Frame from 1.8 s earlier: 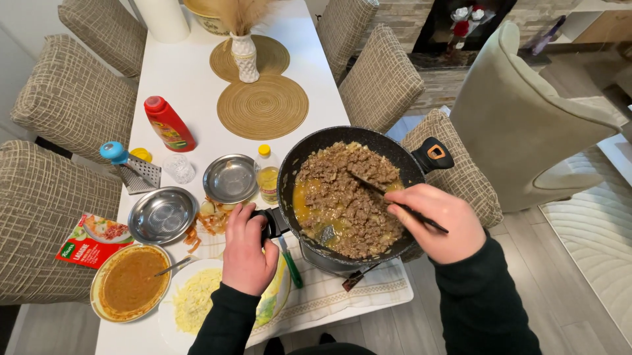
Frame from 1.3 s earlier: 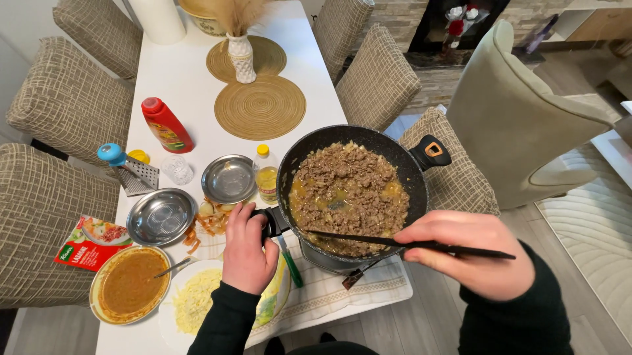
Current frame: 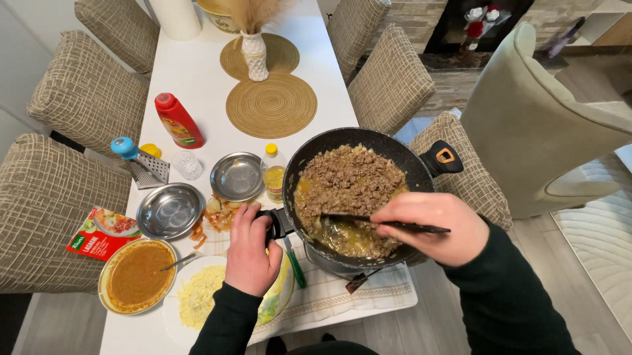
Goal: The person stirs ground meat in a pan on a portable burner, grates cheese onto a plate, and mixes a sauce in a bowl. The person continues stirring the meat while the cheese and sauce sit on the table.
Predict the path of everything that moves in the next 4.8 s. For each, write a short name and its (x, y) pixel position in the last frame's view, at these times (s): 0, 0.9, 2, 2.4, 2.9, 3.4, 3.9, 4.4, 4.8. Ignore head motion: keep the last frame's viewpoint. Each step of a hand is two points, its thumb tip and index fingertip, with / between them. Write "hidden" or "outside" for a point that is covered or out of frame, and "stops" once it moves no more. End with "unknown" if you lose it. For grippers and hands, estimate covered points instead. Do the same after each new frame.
black plastic spatula: (385, 222) (381, 188) (411, 203) (392, 163) (448, 208) (437, 206) (432, 207) (423, 201) (430, 206)
right hand: (379, 235)/(372, 223) (375, 198)/(371, 189) (410, 218)/(399, 203) (391, 171)/(388, 162) (445, 209)/(438, 201) (437, 202)/(431, 200) (432, 204)/(426, 202) (425, 193)/(419, 195) (433, 200)/(423, 199)

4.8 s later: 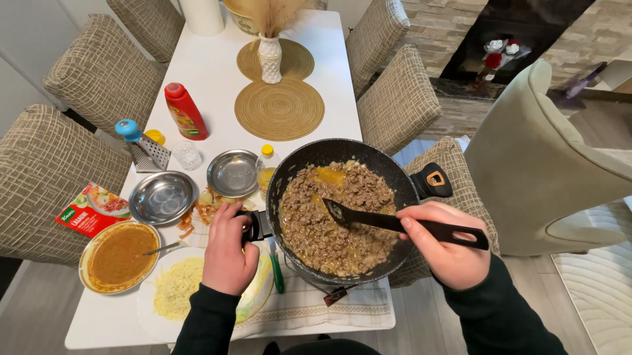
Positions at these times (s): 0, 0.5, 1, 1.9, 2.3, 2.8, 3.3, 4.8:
black plastic spatula: (405, 225) (406, 222) (399, 221) (393, 227) (397, 223) (390, 226) (398, 226) (378, 219)
right hand: (407, 219)/(399, 217) (408, 215)/(401, 215) (400, 214)/(396, 215) (392, 223)/(387, 221) (397, 217)/(392, 217) (388, 223)/(382, 221) (399, 222)/(392, 220) (377, 212)/(373, 213)

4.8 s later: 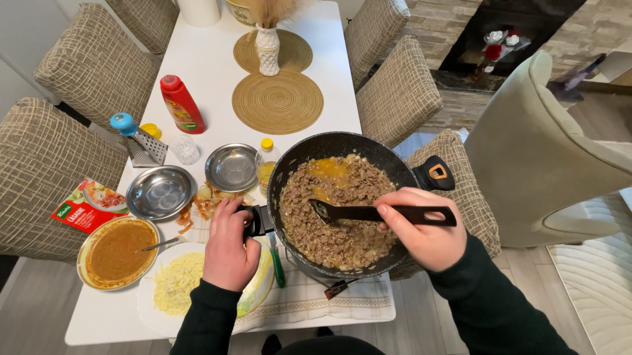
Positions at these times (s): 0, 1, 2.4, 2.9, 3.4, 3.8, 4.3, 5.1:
black plastic spatula: (382, 213) (371, 213) (360, 202) (362, 217) (370, 182) (424, 215) (388, 241) (411, 237)
right hand: (381, 206)/(377, 207) (369, 208)/(364, 207) (358, 194)/(355, 196) (359, 233)/(352, 220) (369, 195)/(363, 184) (420, 229)/(412, 216) (381, 254)/(378, 242) (409, 247)/(404, 238)

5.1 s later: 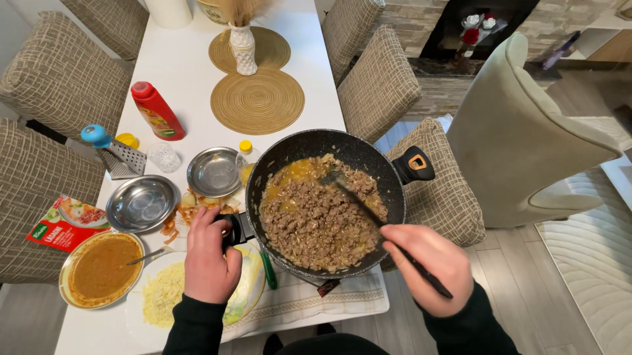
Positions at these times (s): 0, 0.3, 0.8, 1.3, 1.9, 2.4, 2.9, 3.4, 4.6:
black plastic spatula: (389, 235) (400, 232) (394, 231) (362, 239) (404, 249) (424, 226) (402, 237) (373, 221) (369, 238)
right hand: (387, 245)/(382, 235) (400, 236)/(397, 227) (391, 237)/(387, 227) (360, 251)/(356, 241) (406, 243)/(398, 242) (428, 215)/(422, 219) (407, 221)/(402, 227) (381, 213)/(375, 213) (370, 250)/(361, 234)

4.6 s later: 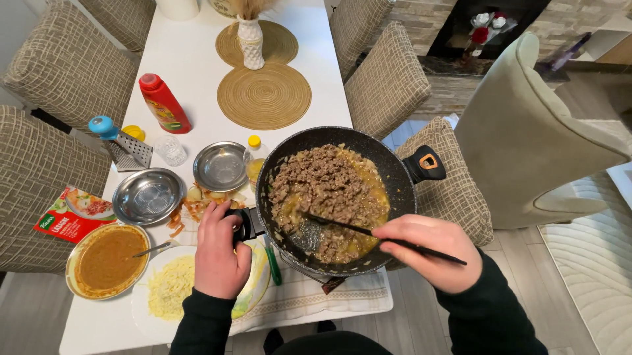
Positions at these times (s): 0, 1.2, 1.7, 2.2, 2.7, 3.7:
black plastic spatula: (383, 238) (367, 260) (392, 201) (394, 236) (371, 203) (384, 205)
right hand: (384, 250)/(375, 233) (367, 268)/(359, 258) (391, 210)/(386, 199) (397, 253)/(385, 237) (373, 221)/(362, 206) (395, 222)/(383, 215)

